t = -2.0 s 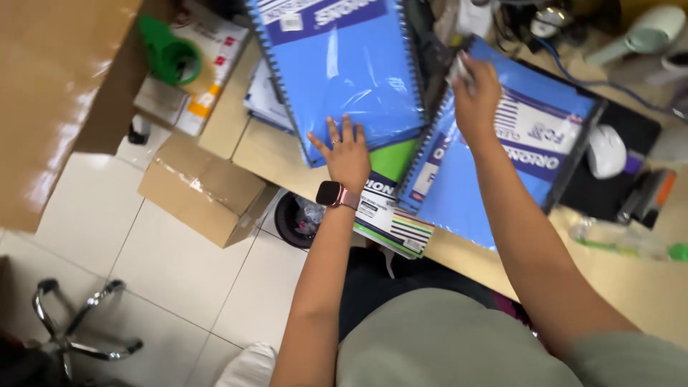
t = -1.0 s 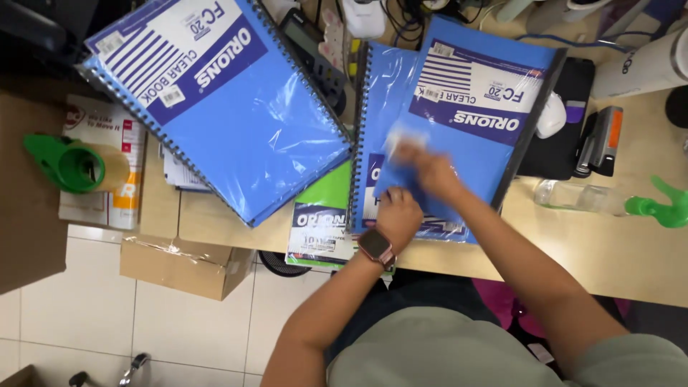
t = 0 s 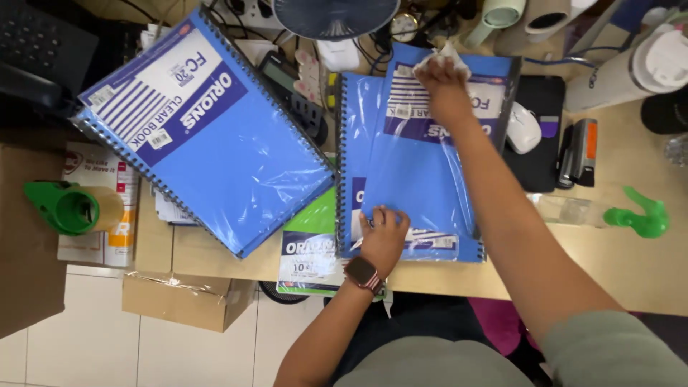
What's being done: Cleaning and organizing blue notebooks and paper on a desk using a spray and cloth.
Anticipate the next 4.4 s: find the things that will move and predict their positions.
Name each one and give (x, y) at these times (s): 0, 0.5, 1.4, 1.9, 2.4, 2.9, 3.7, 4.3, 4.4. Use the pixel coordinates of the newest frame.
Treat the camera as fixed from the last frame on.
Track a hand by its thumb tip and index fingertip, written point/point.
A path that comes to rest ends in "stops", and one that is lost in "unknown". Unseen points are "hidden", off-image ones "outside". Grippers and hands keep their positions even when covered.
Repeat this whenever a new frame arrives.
white cleaning cloth: (443, 61) (462, 132) (510, 95) (534, 235) (386, 202) (375, 145) (419, 209) (441, 217) (435, 231)
blue spiral clear book: (435, 145) (443, 154) (434, 159) (472, 176) (416, 165) (404, 170) stops
left hand: (396, 231)/(396, 213) (432, 219)/(426, 174) (447, 226)/(438, 170) (474, 208)/(475, 178) (361, 180)/(353, 163) (354, 194)/(351, 165) (357, 186)/(353, 159) (349, 189)/(347, 162) (350, 189)/(348, 163)
right hand: (437, 94)/(415, 72) (451, 160)/(445, 133) (488, 133)/(493, 104) (507, 241)/(519, 209) (387, 229)/(385, 203) (380, 178)/(374, 147) (430, 233)/(415, 209) (442, 251)/(432, 221) (439, 260)/(426, 234)

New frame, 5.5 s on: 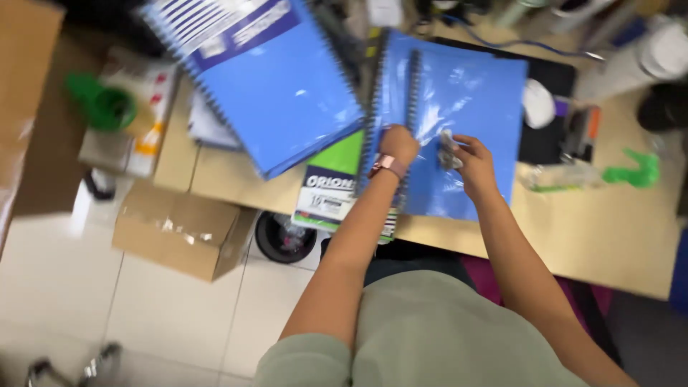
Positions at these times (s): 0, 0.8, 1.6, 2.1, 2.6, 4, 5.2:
white cleaning cloth: (448, 151) (409, 151) (277, 121) (411, 110) (411, 158) (422, 44) (489, 70)
blue spiral clear book: (464, 134) (449, 134) (241, 83) (243, 70) stops
blue spiral clear book: (391, 97) (391, 97) (391, 97) (391, 97) (462, 102) (452, 82) (450, 93)
left hand: (412, 140)/(406, 140) (411, 166)/(396, 151) (227, 138)/(208, 115) (352, 148)/(349, 133) (394, 152)/(391, 135) (406, 162)/(395, 133) (437, 163)/(431, 128)
right hand: (455, 147)/(454, 136) (409, 145)/(406, 143) (290, 152)/(269, 131) (415, 117)/(417, 105) (413, 182)/(399, 164) (429, 72)/(416, 46) (477, 86)/(487, 66)

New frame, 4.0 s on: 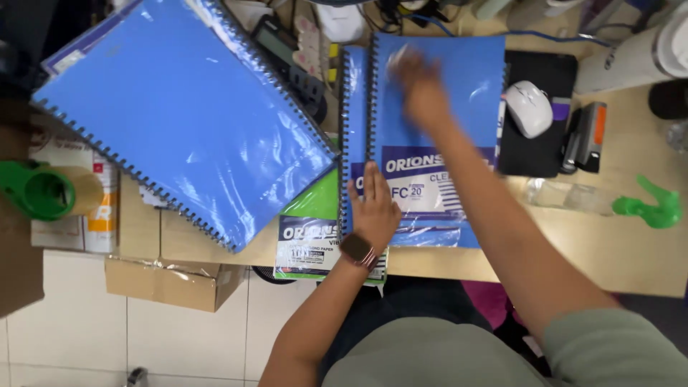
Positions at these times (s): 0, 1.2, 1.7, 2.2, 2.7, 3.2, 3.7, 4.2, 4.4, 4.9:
white cleaning cloth: (401, 61) (481, 89) (466, 217) (439, 173) (434, 171) (471, 189) (533, 181) (599, 154) (600, 155) (599, 169)
clear spray bottle with green trigger: (593, 199) (593, 199) (593, 199) (593, 199) (593, 199) (593, 199) (593, 199) (575, 192) (578, 192) (580, 207)
blue spiral clear book: (435, 129) (438, 128) (431, 137) (441, 146) stops
left hand: (395, 203)/(379, 172) (429, 201)/(420, 162) (426, 204)/(415, 165) (373, 165)/(422, 156) (369, 163)/(438, 165) (464, 182)/(463, 173) (522, 177)/(518, 165) (587, 147)/(603, 138) (585, 148)/(602, 137) (584, 158)/(604, 149)
right hand: (412, 92)/(395, 64) (468, 109)/(479, 84) (463, 235)/(462, 215) (442, 187)/(441, 167) (434, 196)/(424, 176) (497, 181)/(496, 178) (596, 217)/(624, 226) (582, 189)/(617, 181) (588, 189)/(611, 185) (588, 205)/(637, 191)

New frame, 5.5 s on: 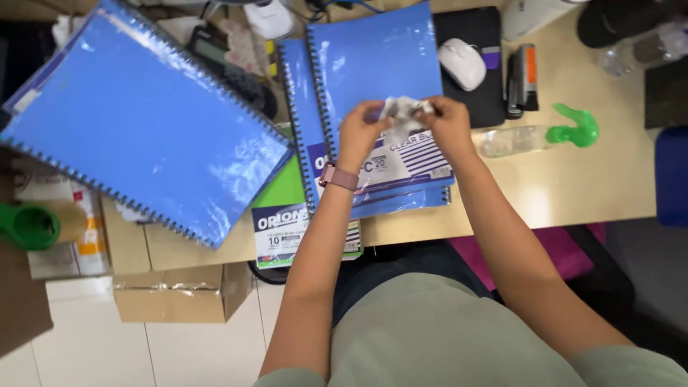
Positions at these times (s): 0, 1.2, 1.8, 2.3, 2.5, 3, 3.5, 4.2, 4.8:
white cleaning cloth: (405, 114) (423, 112) (353, 52) (376, 82) (371, 18) (383, 17) (436, 161) (356, 172) (284, 143)
blue spiral clear book: (380, 102) (398, 126) (391, 123) (384, 112) (376, 107) (368, 105) (371, 104) (248, 124) (154, 152)
left hand: (393, 123)/(388, 110) (324, 134)/(336, 123) (328, 143)/(325, 129) (329, 141)/(332, 117) (347, 146)/(323, 115) (355, 165)/(317, 115) (358, 165)/(317, 114) (233, 198)/(217, 195) (209, 190)/(184, 173)
right hand: (417, 115)/(417, 105) (434, 114)/(430, 94) (350, 81)/(338, 58) (382, 112)/(365, 91) (365, 44)/(354, 27) (380, 46)/(364, 32) (428, 188)/(417, 164) (353, 179)/(346, 148) (300, 155)/(283, 133)

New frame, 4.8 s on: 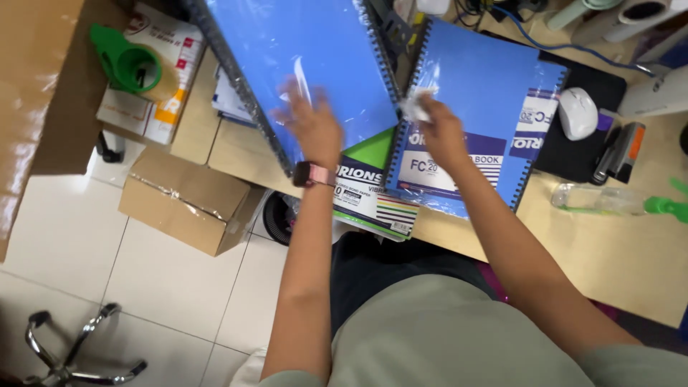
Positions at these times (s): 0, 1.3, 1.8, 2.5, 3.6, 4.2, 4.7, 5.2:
white cleaning cloth: (415, 105) (428, 174) (459, 97) (512, 133) (451, 141) (557, 150) (477, 66) (536, 60)
blue spiral clear book: (306, 54) (288, 40) stops
blue spiral clear book: (464, 120) (479, 108) (470, 109) (461, 114) (508, 129) (481, 120) (461, 141) (459, 129)
left hand: (326, 114)/(315, 87) (412, 135)/(421, 109) (425, 150)/(412, 106) (418, 146)/(410, 112) (438, 138)/(435, 128) (414, 127)/(409, 108) (409, 143)/(408, 119) (410, 127)/(411, 104)
right hand: (422, 123)/(421, 96) (432, 184)/(429, 161) (447, 128)/(447, 108) (476, 150)/(498, 124) (440, 159)/(454, 135) (544, 157)/(559, 140) (472, 98)/(464, 76) (501, 75)/(515, 56)

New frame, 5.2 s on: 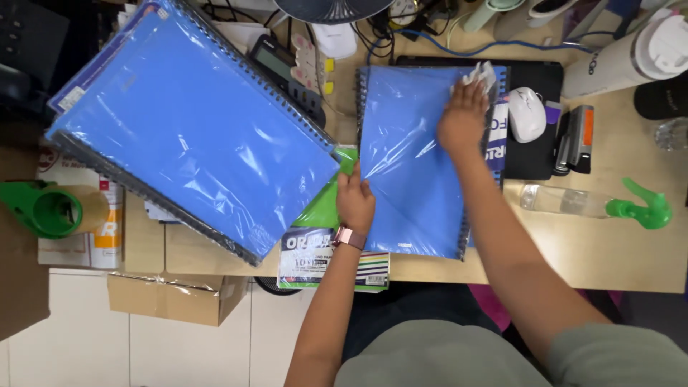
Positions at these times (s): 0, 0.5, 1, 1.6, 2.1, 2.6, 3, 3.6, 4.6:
white cleaning cloth: (478, 78) (386, 169) (395, 221) (478, 223) (476, 217) (309, 156) (423, 170) (402, 91) (502, 138)
blue spiral clear book: (419, 161) (428, 162) (420, 159) (418, 160) (420, 173) (222, 148) (202, 151) stops
left hand: (365, 183)/(358, 160) (366, 177)/(362, 169) (363, 176)/(358, 168) (398, 186)/(373, 152) (368, 204)/(354, 178) (228, 226)/(175, 221) (356, 207)/(355, 200) (387, 202)/(385, 177) (391, 203)/(391, 173)
right hand: (447, 102)/(456, 78) (401, 190)/(387, 174) (411, 237)/(389, 225) (464, 247)/(467, 222) (467, 223)/(485, 203) (319, 159)/(304, 140) (420, 164)/(434, 155) (403, 124)/(389, 101) (472, 160)/(481, 137)

